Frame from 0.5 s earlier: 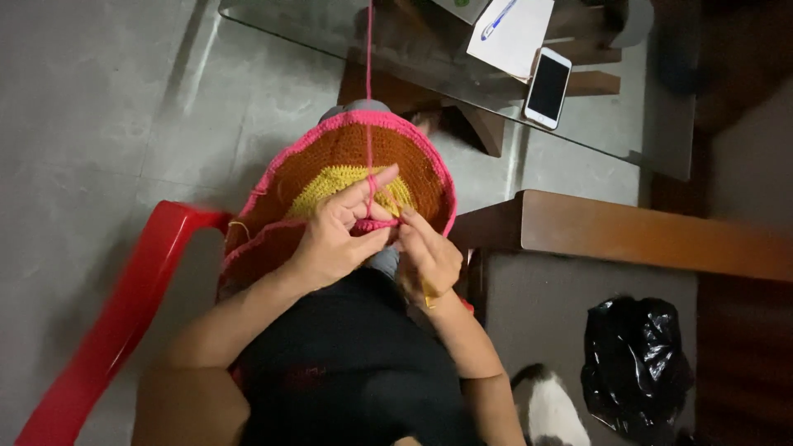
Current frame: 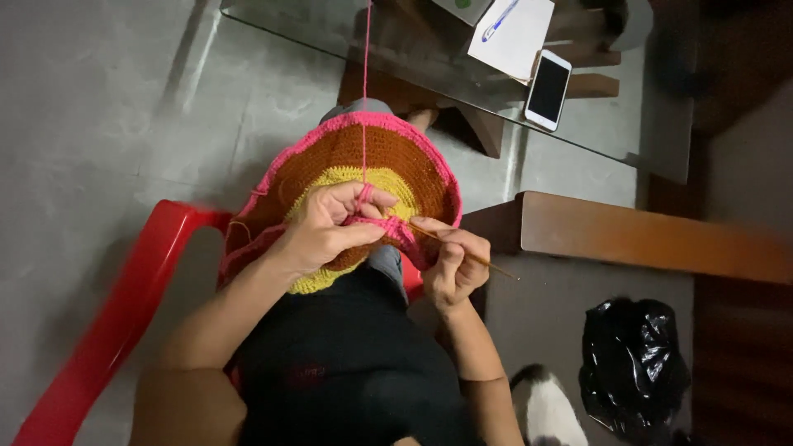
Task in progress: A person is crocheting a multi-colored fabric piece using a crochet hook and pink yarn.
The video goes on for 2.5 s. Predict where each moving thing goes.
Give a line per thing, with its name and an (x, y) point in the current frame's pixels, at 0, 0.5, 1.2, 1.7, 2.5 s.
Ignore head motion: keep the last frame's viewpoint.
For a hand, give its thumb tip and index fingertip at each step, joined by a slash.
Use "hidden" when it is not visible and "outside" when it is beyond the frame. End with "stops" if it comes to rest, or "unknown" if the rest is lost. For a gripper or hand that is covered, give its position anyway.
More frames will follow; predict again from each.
golden crochet hook: (463, 251) (462, 234) (415, 176) (397, 154) (367, 119)
left hand: (386, 235)/(392, 200) (390, 232)/(400, 203) (367, 189)/(369, 198) (337, 161)/(338, 172) (316, 123)/(315, 136)
right hand: (459, 246)/(437, 237) (460, 227)/(435, 227) (396, 230)/(406, 235) (418, 221)/(420, 199) (436, 224)/(444, 217)

